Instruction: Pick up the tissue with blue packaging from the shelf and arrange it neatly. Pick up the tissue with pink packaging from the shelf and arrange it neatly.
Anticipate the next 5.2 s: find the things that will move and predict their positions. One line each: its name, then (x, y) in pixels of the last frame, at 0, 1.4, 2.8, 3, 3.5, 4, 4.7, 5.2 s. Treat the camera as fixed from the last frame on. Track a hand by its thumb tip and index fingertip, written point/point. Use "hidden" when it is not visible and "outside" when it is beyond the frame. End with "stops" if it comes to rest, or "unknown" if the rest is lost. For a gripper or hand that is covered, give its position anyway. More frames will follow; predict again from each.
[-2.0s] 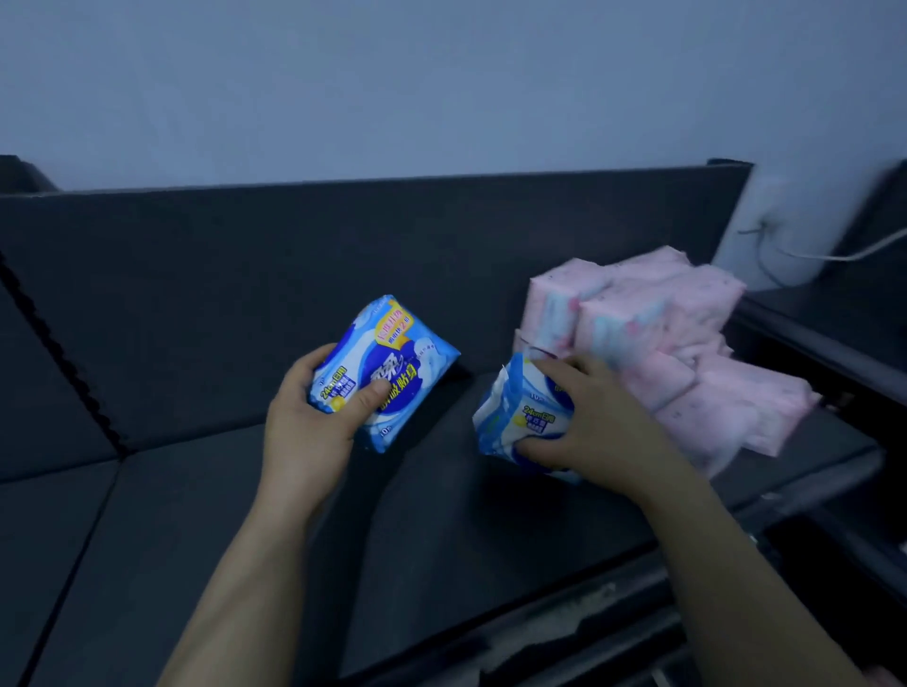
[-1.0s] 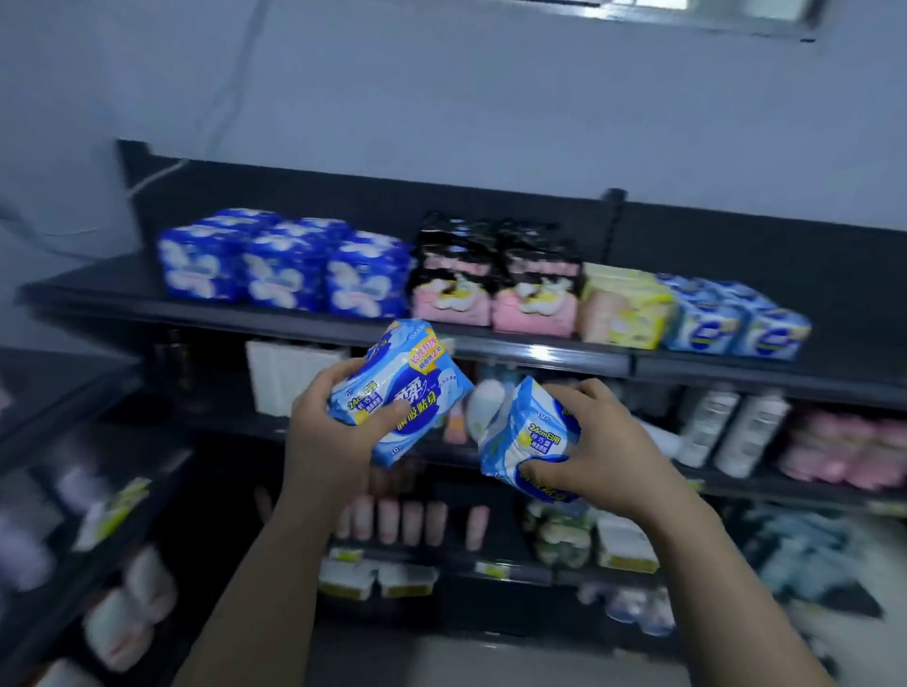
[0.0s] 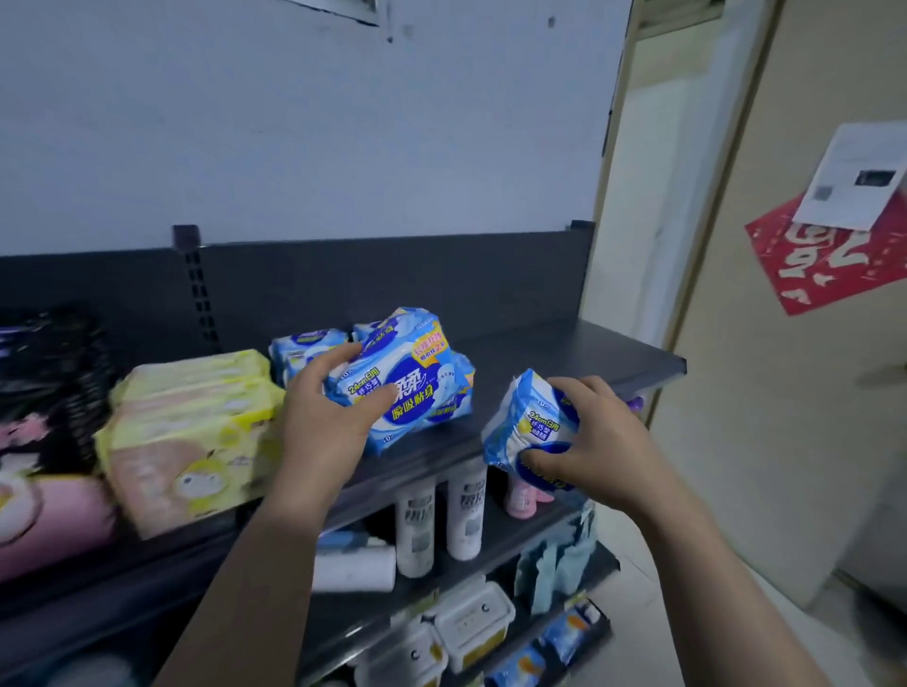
blue tissue pack: (397, 377) (467, 328) (476, 331) (476, 331) (476, 331) hidden hidden hidden
blue tissue pack: (531, 429) (510, 334) (479, 377) (480, 376) (502, 365) stops
left hand: (395, 391)/(366, 348) (462, 328)/(435, 317) (446, 351)/(425, 344) (447, 351)/(426, 346) (422, 369)/(388, 375) outside unknown
right hand: (521, 457)/(535, 386) (517, 333)/(510, 304) (491, 389)/(467, 348) (493, 390)/(469, 347) (454, 384)/(431, 364) outside unknown

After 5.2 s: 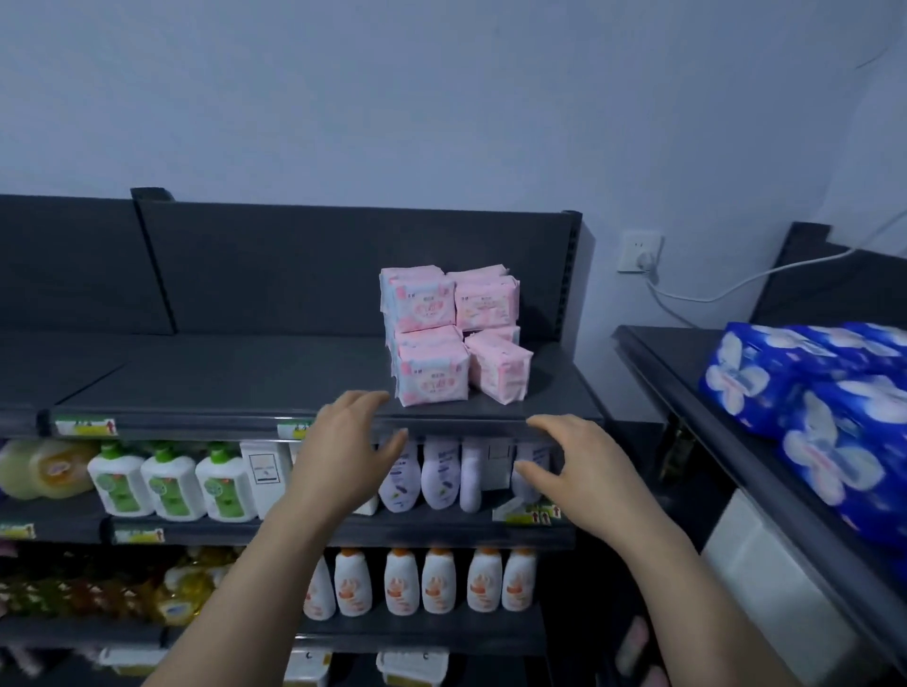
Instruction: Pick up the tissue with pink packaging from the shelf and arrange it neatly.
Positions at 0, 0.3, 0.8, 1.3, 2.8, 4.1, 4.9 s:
pink tissue pack: (432, 374) (432, 374) (442, 369) (410, 332) outside hidden hidden
left hand: (406, 425)/(387, 386) (434, 366)/(417, 328) (440, 381)/(436, 348) (413, 337)/(395, 304) outside unknown
right hand: (516, 458)/(525, 411) (511, 395)/(519, 364) (500, 364)/(515, 340) (478, 371)/(504, 334) unknown

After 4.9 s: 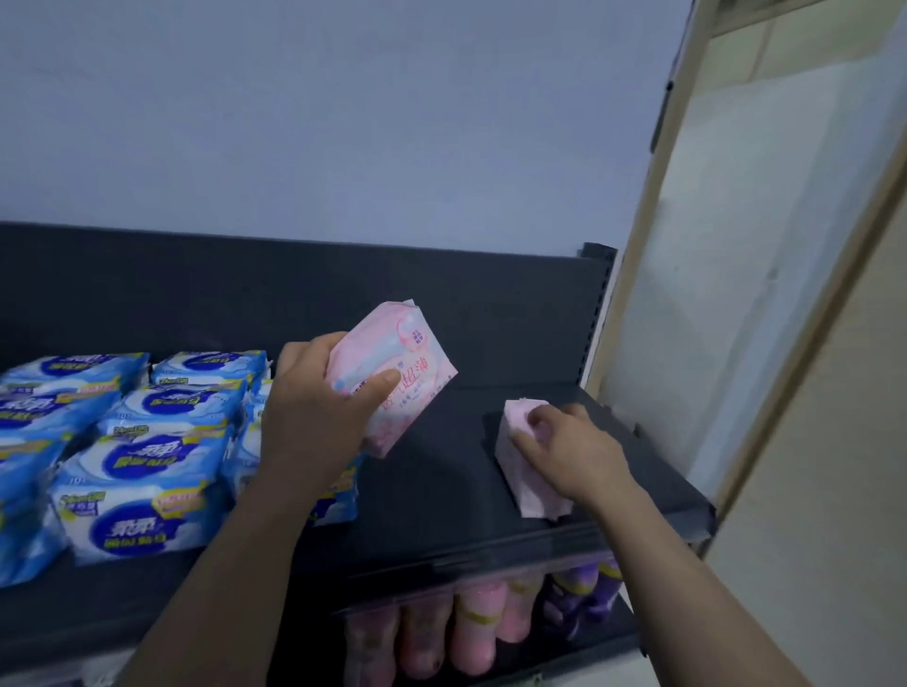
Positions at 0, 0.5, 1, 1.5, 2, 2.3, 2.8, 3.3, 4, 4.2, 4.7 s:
pink tissue pack: (393, 373) (413, 375) (422, 348) (410, 373) (408, 373) (407, 361) (407, 361) (407, 361) hidden hidden hidden
pink tissue pack: (533, 458) (513, 455) (492, 435) (481, 412) (452, 407) (414, 402) (409, 396) (434, 399) hidden hidden hidden
left hand: (389, 371)/(360, 336) (416, 366)/(384, 339) (423, 347)/(408, 323) (402, 376)/(395, 351) (398, 364)/(382, 338) (364, 355)/(348, 355) (361, 378)/(349, 358) (351, 475)/(312, 454) unknown
right hand: (523, 424)/(531, 426) (523, 462)/(502, 396) (496, 455)/(495, 400) (491, 436)/(494, 394) (459, 429)/(466, 391) (419, 422)/(425, 375) (421, 413)/(436, 366) (398, 497)/(392, 434) unknown

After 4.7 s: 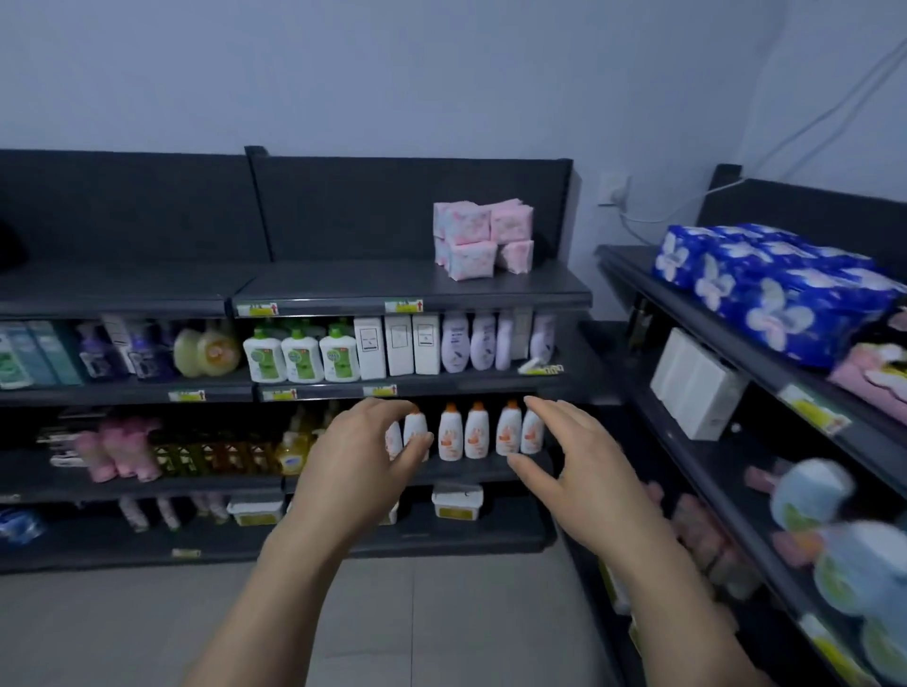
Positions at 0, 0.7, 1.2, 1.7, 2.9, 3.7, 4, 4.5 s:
pink tissue pack: (466, 224) (466, 224) (466, 224) (466, 212) (509, 224) (629, 285) (681, 338) outside
pink tissue pack: (510, 224) (510, 224) (510, 224) (505, 218) (567, 242) (692, 324) (741, 391) outside
left hand: (430, 427)/(416, 395) (465, 258)/(453, 247) (464, 214)/(453, 197) (468, 222)/(457, 201) (512, 233)/(495, 207) (629, 299)/(625, 268) (676, 350)/(686, 322) outside
right hand: (510, 453)/(523, 388) (510, 281)/(516, 254) (503, 234)/(509, 217) (511, 230)/(518, 210) (556, 253)/(575, 233) (676, 324)/(717, 313) (743, 377)/(787, 393) outside

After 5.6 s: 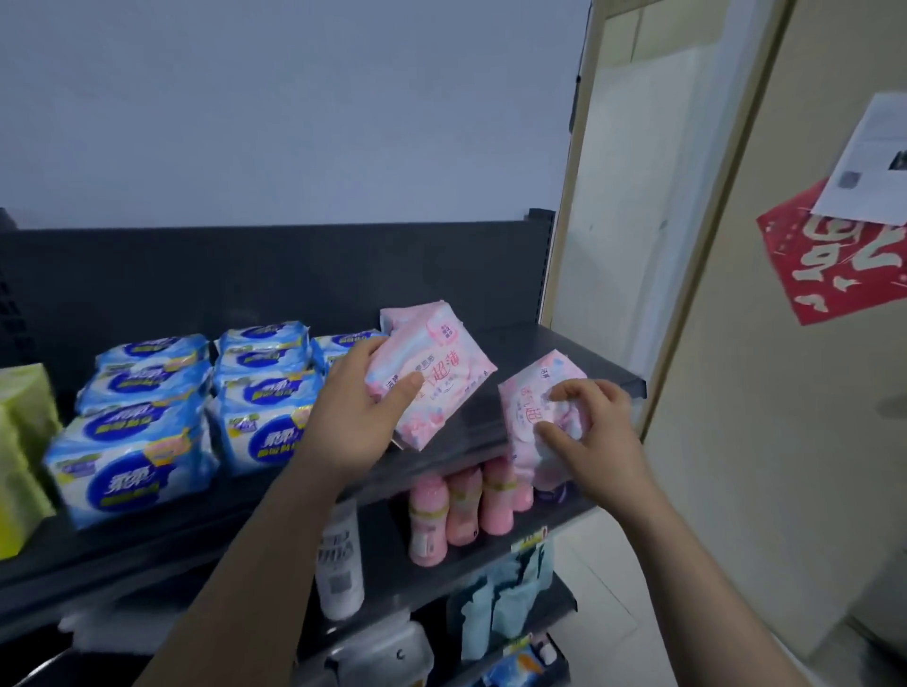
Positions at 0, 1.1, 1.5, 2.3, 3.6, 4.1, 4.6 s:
pink tissue pack: (429, 373) (448, 360) (453, 357) (458, 339) hidden hidden hidden
pink tissue pack: (543, 415) (528, 359) (533, 350) (474, 378) hidden hidden hidden
left hand: (416, 370)/(398, 340) (441, 360)/(423, 335) (441, 356)/(420, 329) (451, 379)/(440, 365) unknown
right hand: (540, 427)/(548, 395) (525, 356)/(529, 326) (542, 360)/(539, 327) (488, 386)/(484, 343) outside unknown

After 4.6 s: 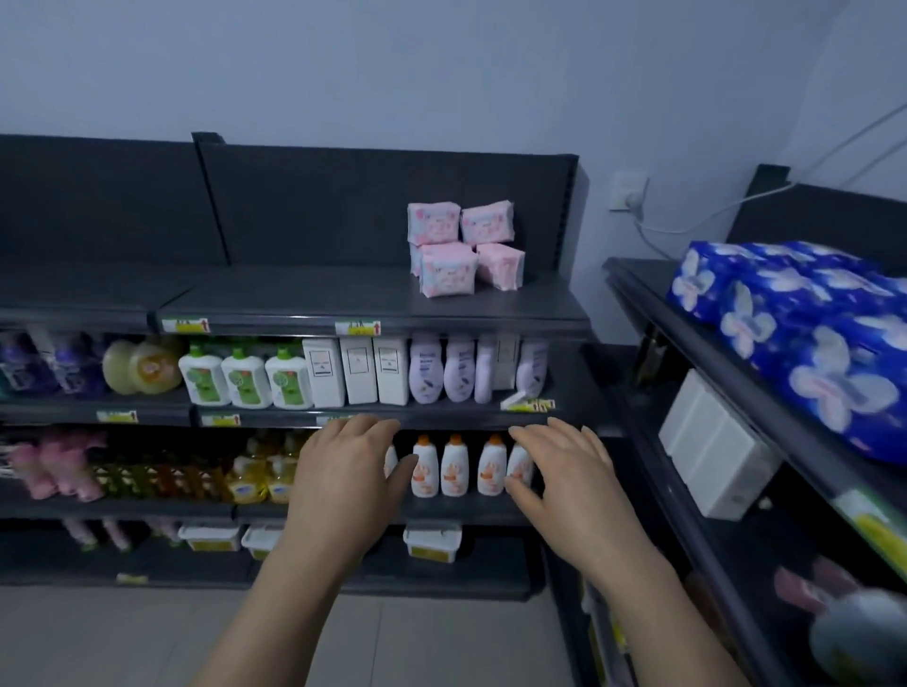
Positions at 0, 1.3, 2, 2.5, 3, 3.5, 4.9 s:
pink tissue pack: (448, 271) (455, 257) (453, 238) (452, 243) (483, 256) (604, 327) hidden
pink tissue pack: (500, 265) (500, 265) (496, 265) (511, 274) (549, 292) (700, 397) hidden
left hand: (404, 476)/(390, 445) (458, 280)/(449, 253) (456, 263)/(438, 235) (459, 265)/(441, 238) (488, 276)/(483, 251) (609, 331)/(608, 314) unknown
right hand: (504, 466)/(507, 414) (498, 282)/(503, 264) (497, 263)/(498, 243) (514, 273)/(515, 250) (548, 294)/(561, 264) (686, 399)/(735, 356) unknown

